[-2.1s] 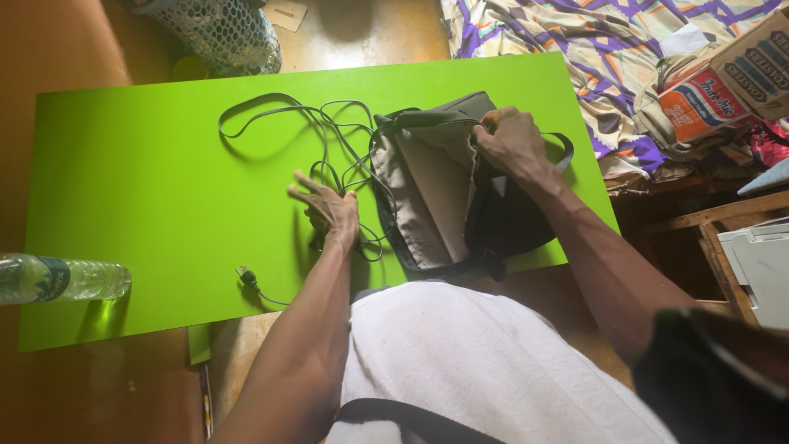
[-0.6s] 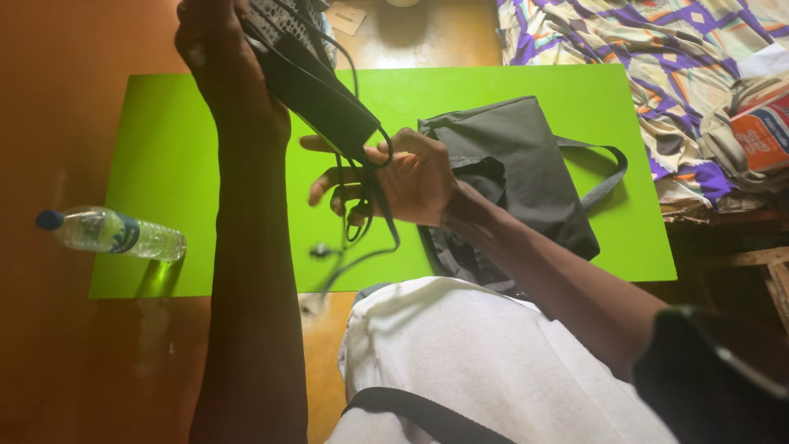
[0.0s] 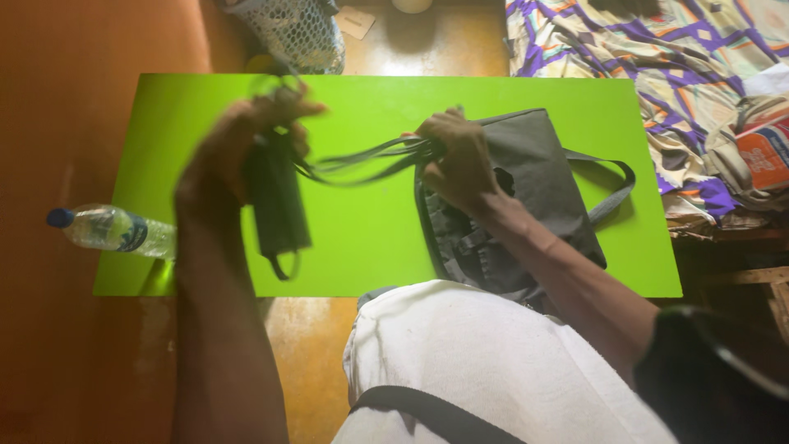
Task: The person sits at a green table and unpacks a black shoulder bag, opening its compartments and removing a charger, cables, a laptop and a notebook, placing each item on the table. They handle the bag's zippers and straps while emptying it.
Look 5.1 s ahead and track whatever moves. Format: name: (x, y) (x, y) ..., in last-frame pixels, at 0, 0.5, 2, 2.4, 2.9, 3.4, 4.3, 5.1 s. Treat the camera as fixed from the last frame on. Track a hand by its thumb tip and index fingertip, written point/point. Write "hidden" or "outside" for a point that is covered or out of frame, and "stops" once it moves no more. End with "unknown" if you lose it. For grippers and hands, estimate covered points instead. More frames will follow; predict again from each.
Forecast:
black shoulder bag: (515, 203) (515, 203) (511, 203) (511, 201) (510, 199) (507, 200) (500, 193) (504, 184)
black charger with cables: (279, 191) (385, 235) (459, 234) hidden hidden hidden hidden hidden
left hand: (295, 100)/(314, 107) (437, 206)/(411, 203) (498, 170)/(502, 168) (503, 148)/(528, 137) (506, 158)/(529, 150) (449, 170)/(454, 165) (497, 294)/(484, 297) (485, 285)/(483, 287)
right hand: (416, 141)/(417, 147) (437, 141)/(418, 128) (518, 158)/(531, 176) (505, 171)/(515, 183) (478, 222)/(492, 201) (491, 298)/(493, 292) (494, 305)/(491, 316) (501, 276)/(493, 291)

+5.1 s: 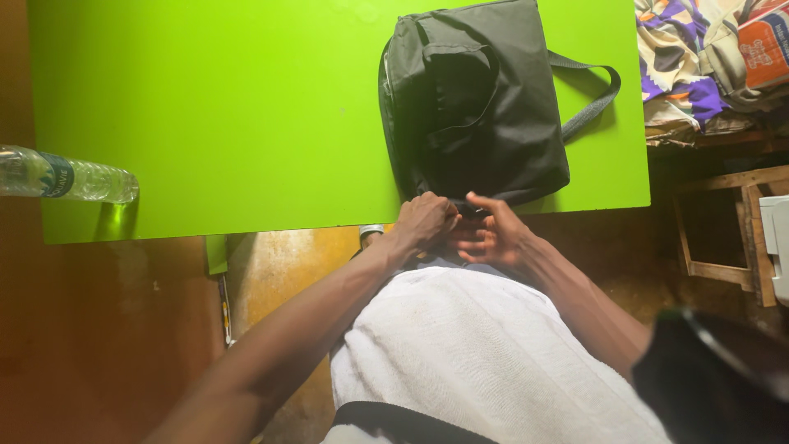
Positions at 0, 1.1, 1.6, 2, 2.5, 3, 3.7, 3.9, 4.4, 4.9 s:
black shoulder bag: (475, 105) (499, 156) (531, 189) (559, 229) (535, 327) (593, 319) (417, 388) (404, 360) (429, 373) (397, 271)
left hand: (455, 218)/(453, 219) (397, 117)/(413, 114) (507, 55)/(500, 54) (492, 220)/(483, 235) (502, 228)/(524, 229) (665, 193)/(623, 225) (525, 305)/(425, 268) (269, 157)/(208, 118) (227, 242)/(266, 225) (250, 286)/(296, 237)
right hand: (470, 208)/(463, 224) (456, 219)/(479, 226) (542, 264)/(575, 282) (553, 288)/(556, 304) (474, 300)/(485, 295) (675, 260)/(658, 254) (446, 291)/(427, 238) (335, 339)/(353, 327) (339, 151)/(396, 223) (714, 64)/(598, 131)

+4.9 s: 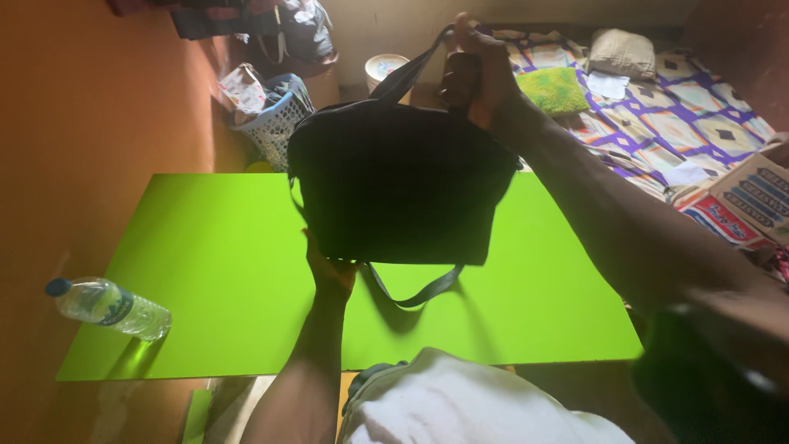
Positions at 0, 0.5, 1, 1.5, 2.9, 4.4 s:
black shoulder bag: (401, 185) (386, 203) (411, 198) (396, 218) (428, 244) (417, 249)
left hand: (300, 232)/(331, 219) (313, 220)/(320, 205) (331, 196)/(351, 192) (343, 196)/(361, 199) (439, 262)/(385, 230) (338, 239)/(344, 242)
right hand: (465, 20)/(457, 51) (428, 107)/(428, 108) (445, 135)/(467, 141) (411, 204)/(422, 211) (500, 196)/(533, 158) (520, 253)/(510, 247)

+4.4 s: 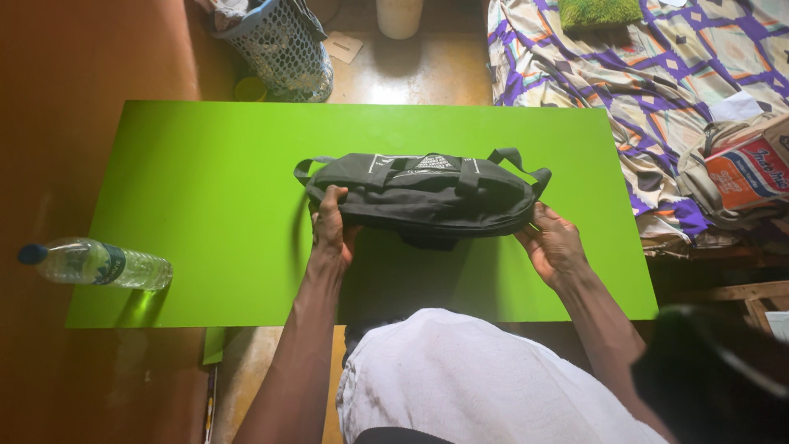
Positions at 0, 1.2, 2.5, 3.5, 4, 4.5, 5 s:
black shoulder bag: (422, 195) (406, 176) (426, 181) (438, 177) (413, 173) (418, 177) (426, 185)
brown paper notebook: hidden hidden hidden (447, 158) (447, 158) (447, 158) (421, 162)
left hand: (338, 184)/(344, 185) (345, 214)/(337, 217) (402, 179)/(384, 199) (473, 93)/(456, 93) (385, 86)/(405, 57) (394, 109)/(405, 72) (386, 90)/(387, 93)
right hand: (531, 203)/(520, 196) (511, 216)/(511, 216) (478, 194)/(479, 188) (458, 250)/(444, 229) (448, 221)/(438, 217) (454, 210)/(447, 206) (439, 206)/(456, 186)

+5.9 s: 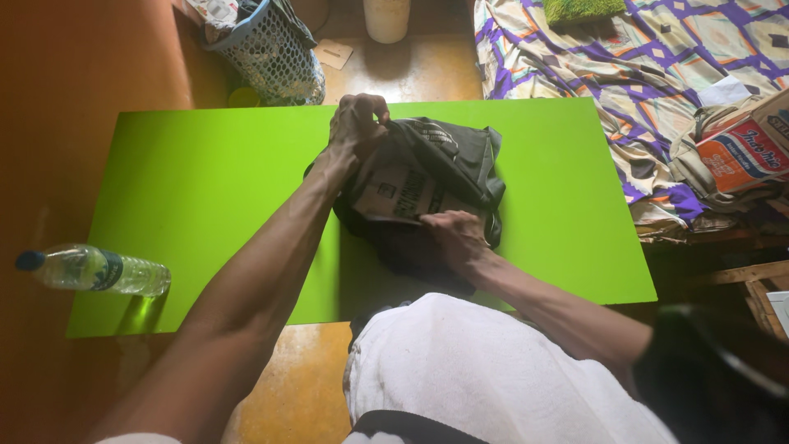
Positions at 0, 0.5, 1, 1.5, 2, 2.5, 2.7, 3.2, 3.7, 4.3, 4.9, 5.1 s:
black shoulder bag: (422, 197) (392, 190) (392, 190) (392, 190) (392, 190) (392, 190) (392, 190) (402, 197) (418, 198) (419, 192) (409, 192) (408, 193)
brown paper notebook: (404, 195) (499, 195) (620, 185) (602, 137) (568, 150) stops
silver HP laptop: (410, 214) (410, 214) (410, 214) (410, 214) (410, 214) (410, 214) (410, 214) (425, 214) (432, 219) (430, 210) (411, 179) (406, 175)
left hand: (377, 120)/(381, 120) (452, 176)/(429, 168) (517, 195)/(515, 187) (440, 266)/(439, 261) (395, 275)/(393, 266) (389, 231)/(393, 226) (363, 210)/(366, 207) (357, 199)/(357, 198) (373, 221)/(384, 211) (377, 220)/(383, 220) (336, 194)/(347, 186) (326, 185)/(342, 182)
right hand: (429, 225)/(420, 220) (516, 224)/(511, 194) (651, 200)/(649, 194) (631, 151)/(635, 138) (511, 225)/(533, 200) (518, 222)/(530, 191) (502, 275)/(507, 240) (492, 241)/(487, 240) (487, 228)/(486, 220) (432, 191)/(437, 162) (463, 136)/(450, 130) (473, 154)/(463, 150)

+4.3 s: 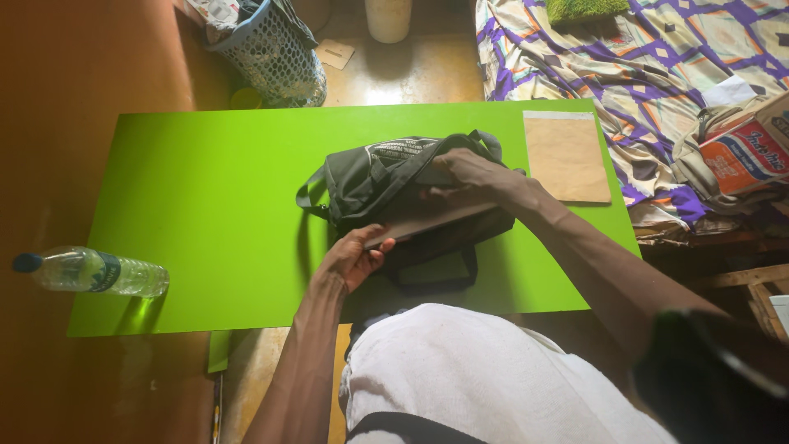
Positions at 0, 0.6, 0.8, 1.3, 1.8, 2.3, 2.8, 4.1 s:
black shoulder bag: (417, 200) (405, 202) (404, 201) (412, 253) stops
silver HP laptop: (425, 220) (405, 191) (401, 186) (417, 180) (433, 170) (355, 156) (186, 155) (231, 187)
left hand: (376, 225)/(382, 225) (335, 200)/(346, 192) (325, 191)/(341, 188) (300, 161)/(310, 188) (341, 188)/(336, 204) (343, 224)/(360, 218) (140, 280)/(195, 226) (245, 253)/(230, 266)
right hand: (430, 198)/(436, 169) (460, 145)/(448, 138) (472, 162)/(461, 157) (483, 142)/(487, 127) (550, 113)/(543, 108) (452, 191)/(450, 188) (298, 243)/(289, 221) (286, 246)/(290, 235)

